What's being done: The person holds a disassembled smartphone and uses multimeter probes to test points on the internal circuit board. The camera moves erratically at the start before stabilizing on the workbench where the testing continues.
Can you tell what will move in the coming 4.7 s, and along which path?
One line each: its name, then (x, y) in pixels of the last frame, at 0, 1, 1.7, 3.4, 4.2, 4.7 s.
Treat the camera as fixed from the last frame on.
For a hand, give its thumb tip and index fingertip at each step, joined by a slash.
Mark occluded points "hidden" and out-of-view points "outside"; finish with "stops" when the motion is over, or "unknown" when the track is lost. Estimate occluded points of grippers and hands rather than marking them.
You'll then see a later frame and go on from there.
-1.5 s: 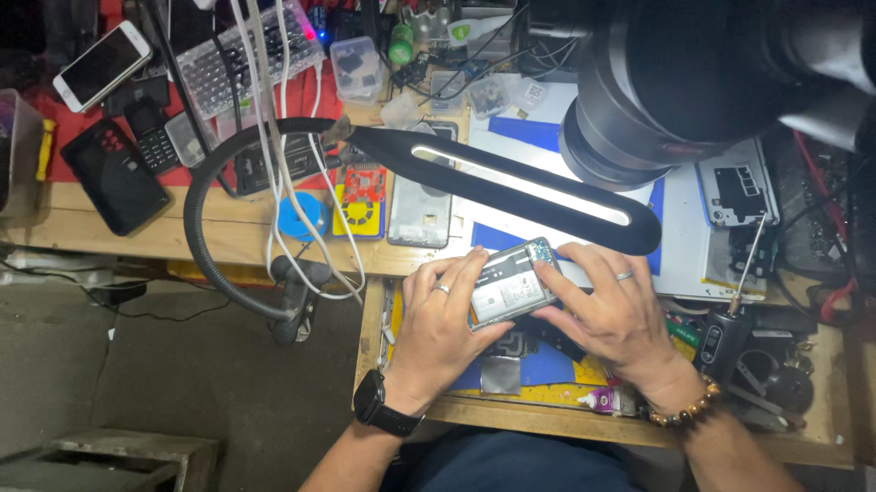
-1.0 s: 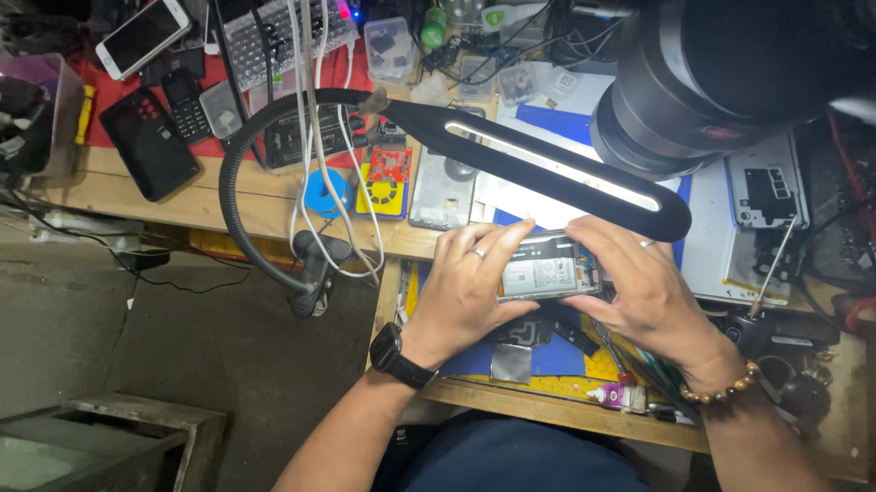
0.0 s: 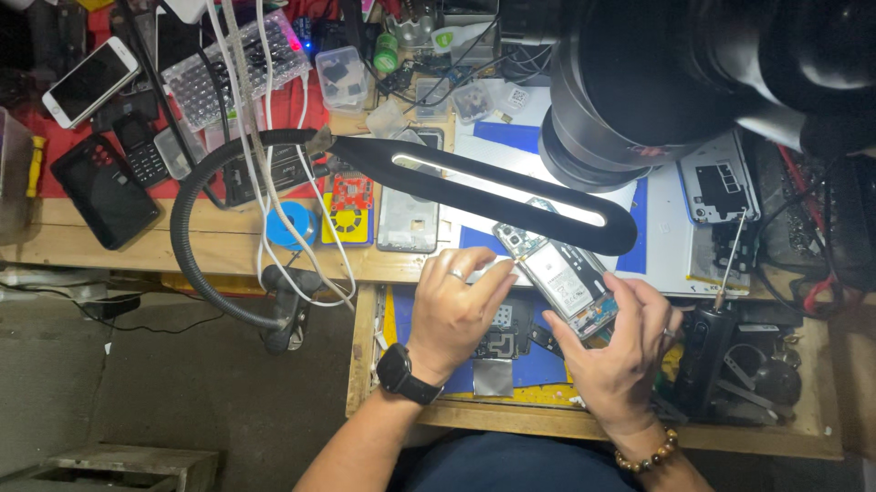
disassembled smartphone: (556, 279) (557, 272) (564, 259) stops
left hand: (512, 279)/(511, 260) (523, 304)/(517, 256) (529, 302)/(528, 259) (522, 306)/(513, 251) (510, 325)/(502, 265) (508, 320)/(499, 261)
right hand: (547, 322)/(609, 275) (552, 327)/(593, 280) (628, 314)/(689, 266) outside (814, 323)/(828, 316) (835, 315)/(843, 307)

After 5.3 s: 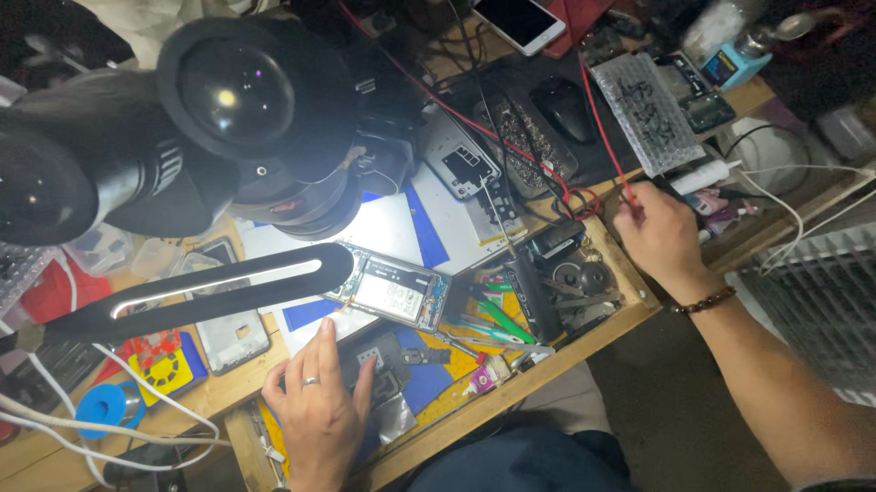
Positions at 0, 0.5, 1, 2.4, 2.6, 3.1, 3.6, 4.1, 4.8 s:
red multimeter probe: (631, 201) (700, 319) (528, 422) (286, 397) (277, 382) (279, 371) (287, 366) (293, 367) (301, 369)
black multimeter probe: hidden (699, 337) (538, 430) (398, 338) (394, 333) (382, 332) (378, 330) (383, 333) (403, 323)
left hand: (369, 362)/(322, 322) (367, 372)/(318, 342) (539, 472)/(526, 410) (303, 369)/(293, 365) (296, 356)/(284, 350) (297, 342)/(286, 331) (309, 344)/(296, 331) (315, 344)/(302, 331) (320, 345)/(304, 333)
right hand: (623, 206)/(628, 196) (683, 343)/(681, 341) (655, 357)/(637, 335) (383, 344)/(356, 322) (385, 330)/(347, 310) (387, 329)/(344, 320) (387, 333)/(345, 318) (386, 334)/(345, 318) (383, 329)/(365, 304)

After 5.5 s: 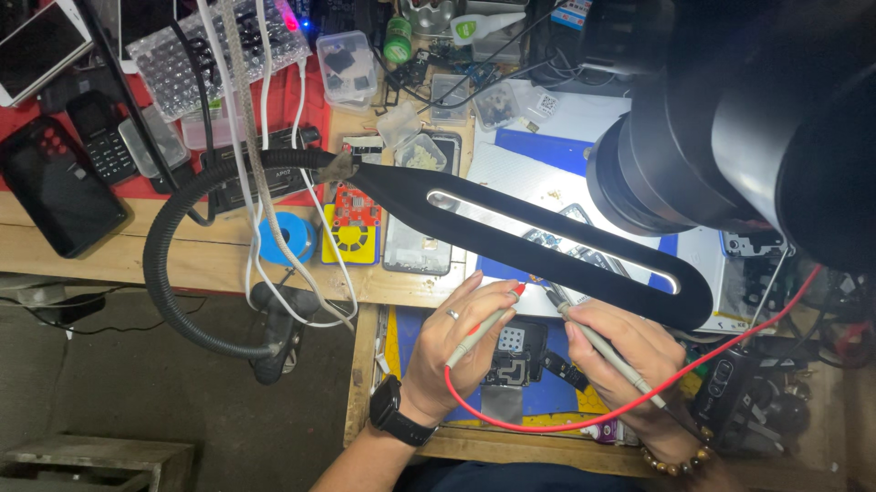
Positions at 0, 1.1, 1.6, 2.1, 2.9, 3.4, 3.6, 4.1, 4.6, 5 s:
red multimeter probe: (483, 327) (480, 323) (535, 412) (565, 420) (616, 358) (575, 360) stops
black multimeter probe: (605, 347) (598, 354) (612, 381) (578, 408) (486, 341) (489, 341) (490, 341) (491, 342) (496, 346) (499, 349)
left hand: (509, 312)/(510, 295) (509, 312)/(511, 295) (538, 381)/(542, 356) (559, 393)/(551, 358) (511, 320)/(510, 301) (512, 323)/(513, 302) (512, 324)/(513, 303) stops
right hand: (569, 330)/(572, 320) (565, 337)/(567, 317) (572, 360)/(588, 340) (574, 405)/(564, 363) (582, 328)/(587, 320) (552, 337)/(553, 324) stops

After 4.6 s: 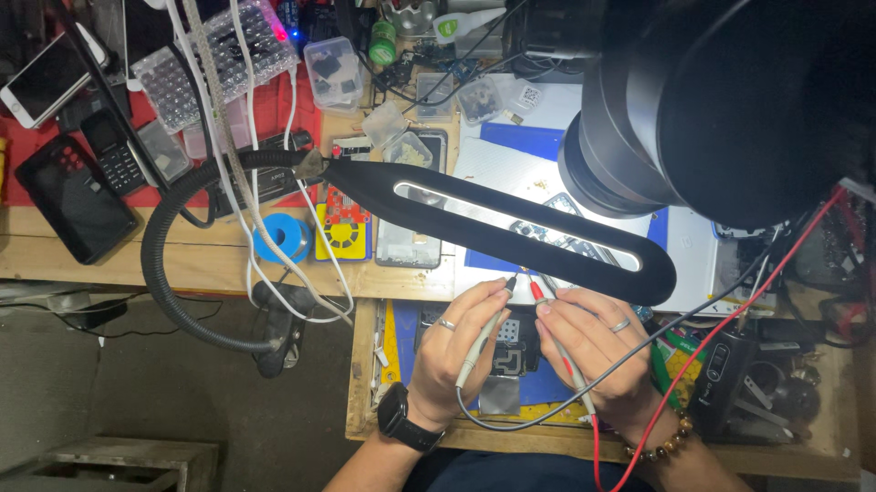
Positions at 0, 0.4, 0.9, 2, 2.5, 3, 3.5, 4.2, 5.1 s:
red multimeter probe: (564, 350) (565, 350) (566, 350) (569, 346) (571, 345) (574, 343) (580, 340) stops
right hand: (544, 326)/(543, 312) (544, 324)/(543, 310) (545, 325)/(543, 310) (546, 322)/(548, 309) (546, 320)/(549, 307) (547, 320)/(551, 305) (551, 314)/(555, 300) (553, 319)/(555, 307) (554, 318)/(560, 306)

